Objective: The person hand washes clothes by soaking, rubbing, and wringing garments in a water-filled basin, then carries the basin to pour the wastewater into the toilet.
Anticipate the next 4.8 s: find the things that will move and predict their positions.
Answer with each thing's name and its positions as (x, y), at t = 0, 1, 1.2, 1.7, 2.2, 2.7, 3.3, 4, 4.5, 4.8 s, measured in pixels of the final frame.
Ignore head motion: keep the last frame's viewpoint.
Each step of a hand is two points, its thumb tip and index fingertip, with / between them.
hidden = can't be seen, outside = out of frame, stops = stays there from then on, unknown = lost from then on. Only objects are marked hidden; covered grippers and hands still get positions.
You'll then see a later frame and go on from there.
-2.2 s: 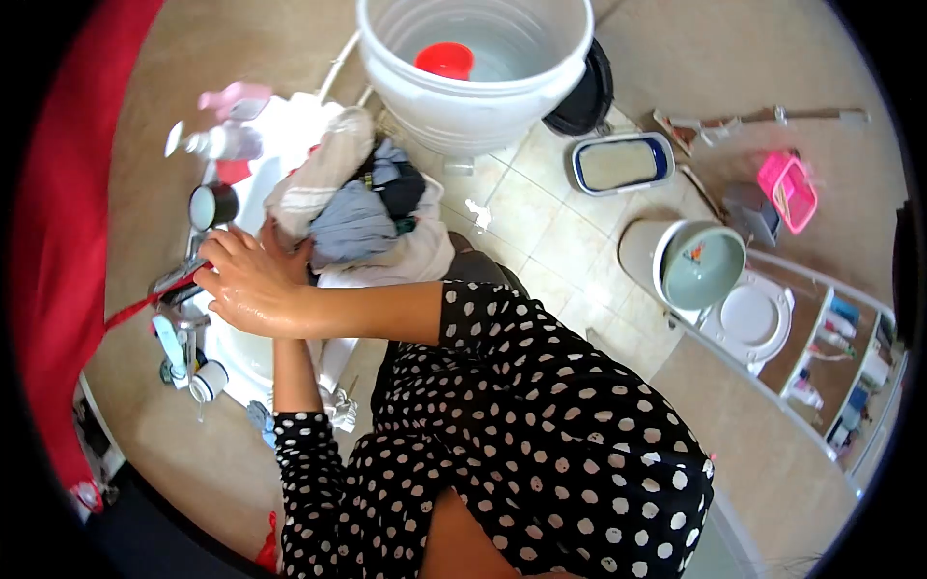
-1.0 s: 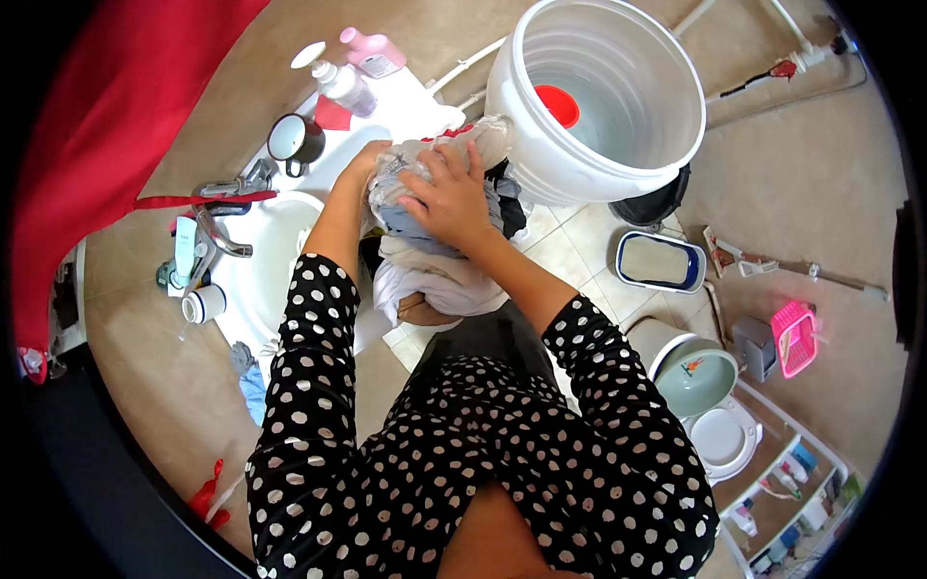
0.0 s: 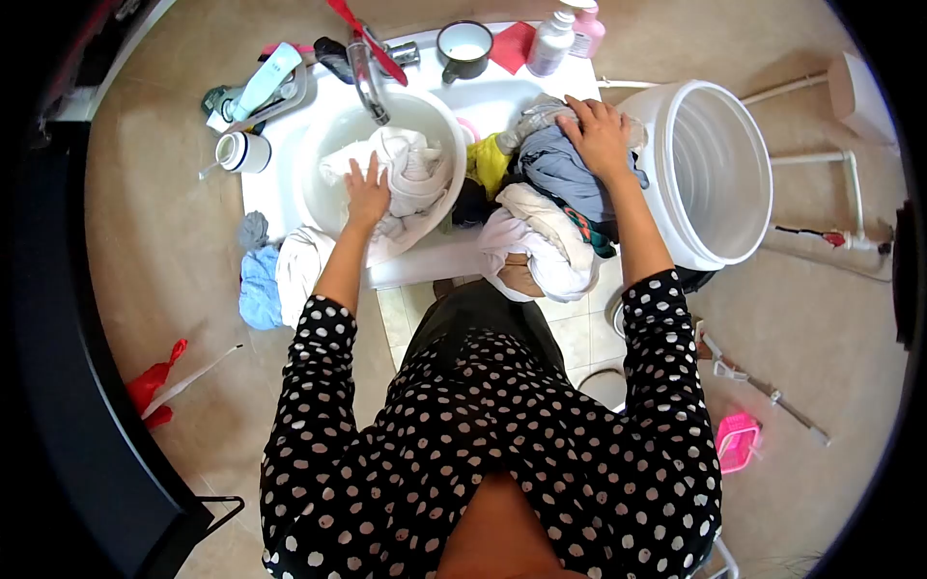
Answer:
white garment: (401, 174) (389, 187) (385, 189) (368, 190) (363, 186) (340, 185) (356, 180) (359, 178) (344, 177) (321, 184)
left hand: (384, 177)/(371, 155) (386, 165)/(376, 157) (375, 159)/(347, 156) (396, 195)/(364, 156) (379, 167)/(373, 167) (398, 169)/(394, 171) (350, 170)/(347, 136) (380, 172)/(383, 164) (348, 143)/(350, 148) (288, 163)/(283, 167)
right hand: (562, 120)/(572, 99) (551, 98)/(560, 75) (552, 95)/(560, 77) (409, 165)/(395, 144) (403, 146)/(409, 133) (392, 154)/(374, 144) (404, 174)/(407, 155) (426, 142)/(410, 153) (376, 145)/(377, 145) (402, 141)/(414, 118)

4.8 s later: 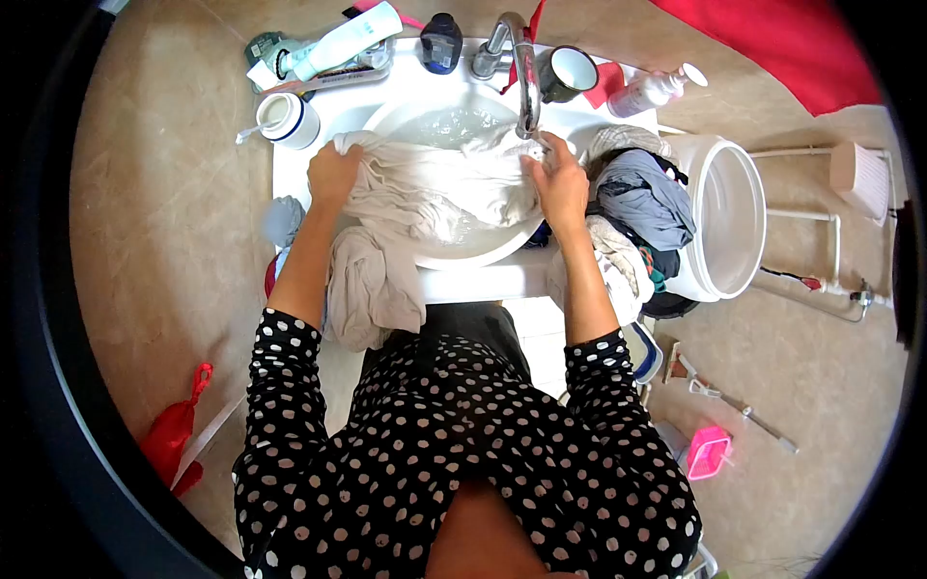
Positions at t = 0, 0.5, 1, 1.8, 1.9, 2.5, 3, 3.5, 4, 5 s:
white garment: (439, 185) (434, 194) (418, 191) (515, 161) (540, 209) (509, 204) (464, 240) (485, 227) (502, 199) (517, 202)
left hand: (358, 146)/(342, 149) (401, 168)/(384, 151) (377, 160)/(369, 147) (421, 188)/(480, 190) (409, 196)/(469, 168) (423, 180)/(472, 151) (405, 234)/(459, 212) (489, 255)/(474, 239) (518, 287)/(486, 271) (429, 173)/(458, 154)
right hand: (531, 159)/(544, 138) (444, 187)/(432, 147) (460, 210)/(462, 195) (616, 314)/(620, 237) (622, 374)/(634, 310) (592, 214)/(570, 197) (489, 193)/(453, 179) (517, 151)/(492, 149) (520, 157)/(527, 158) (605, 225)/(613, 209)

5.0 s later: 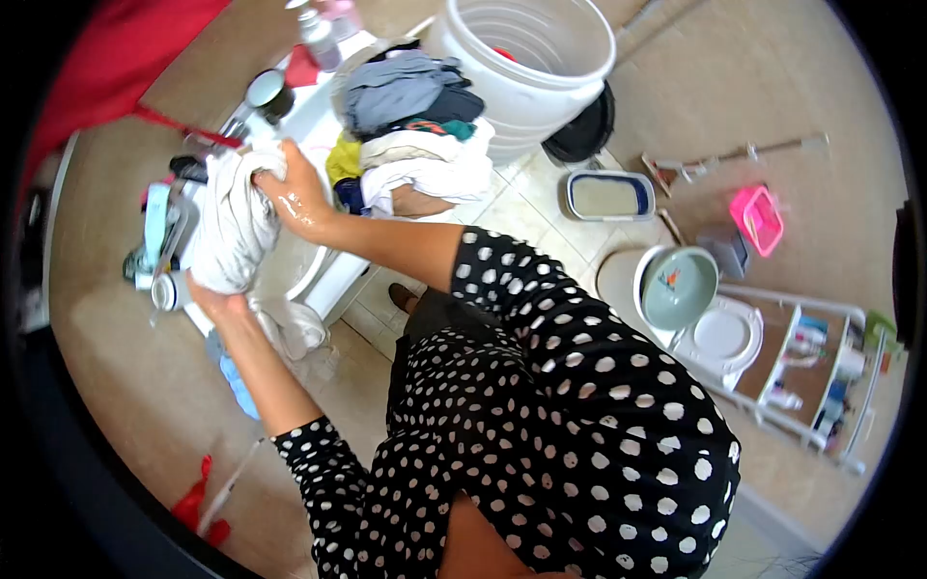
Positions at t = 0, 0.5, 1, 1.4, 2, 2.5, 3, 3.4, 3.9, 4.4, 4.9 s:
white garment: (236, 217) (274, 214) (293, 229) (324, 231) (420, 129) (427, 129) stops
white plastic basin: (278, 239) (278, 239) (278, 239) (278, 239) (278, 239) (278, 239) (281, 222) (280, 224) (269, 225) (262, 250) (294, 274)
left hand: (193, 254)/(203, 228) (248, 220)/(237, 215) (328, 256)/(316, 256) (294, 237)/(282, 237) (369, 142)/(364, 149) (247, 236)/(249, 238) (223, 260)/(221, 267) (217, 256)/(218, 265) (199, 255)/(196, 265) (182, 295)/(186, 297) (220, 341)/(227, 338)
right hand: (255, 176)/(269, 156) (269, 191)/(275, 186) (274, 237)/(273, 230) (310, 178)/(324, 159) (466, 101)/(466, 82) (517, 135)/(482, 91) (320, 206)/(339, 168) (320, 189)/(330, 181) (314, 188)/(322, 182) (323, 210)/(326, 206) (370, 231)/(370, 220)

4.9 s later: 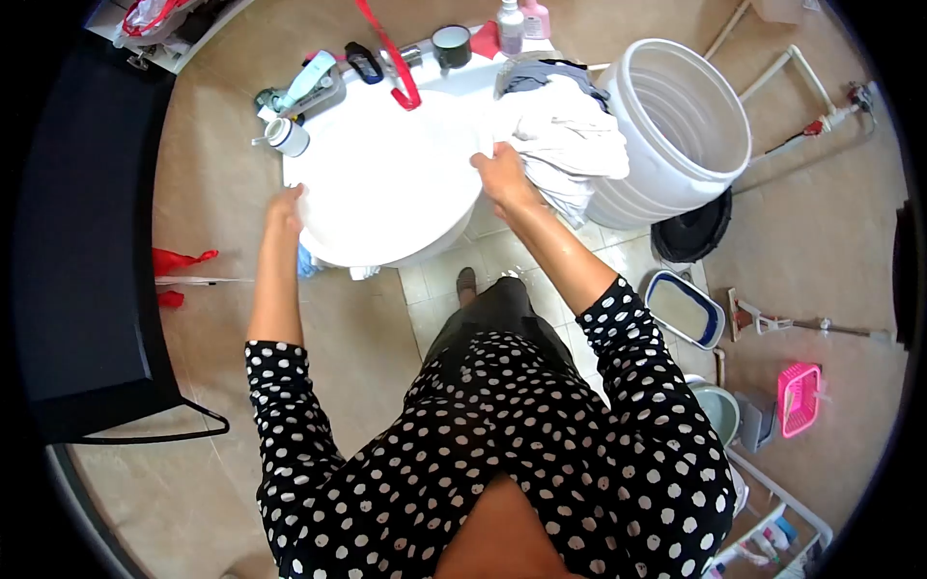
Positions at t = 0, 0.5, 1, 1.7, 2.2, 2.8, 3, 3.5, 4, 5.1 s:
white plastic basin: (391, 177) (421, 254) (559, 359) (686, 425) (682, 452) (676, 445) (671, 447) (674, 458) (674, 473) (700, 470)
green plastic basin: (713, 414) (713, 414) (713, 414) (713, 414) (713, 414) (713, 414) (713, 414) (701, 429) (724, 427) (775, 419)
left hand: (299, 185)/(305, 189) (290, 252)/(298, 247) (454, 302)/(453, 298) (698, 377)/(693, 374) (708, 405)/(697, 399) (701, 404)/(692, 396) (697, 407)/(685, 404) (706, 399)/(706, 393) (729, 420)/(728, 412) (767, 424)/(769, 417)
right hand: (472, 160)/(477, 157) (514, 259)/(522, 248) (617, 386)/(618, 383) (677, 465)/(673, 467) (657, 492)/(652, 495) (653, 475)/(645, 474) (652, 476)/(643, 475) (647, 486)/(639, 483) (646, 498)/(639, 498) (680, 497)/(677, 496)

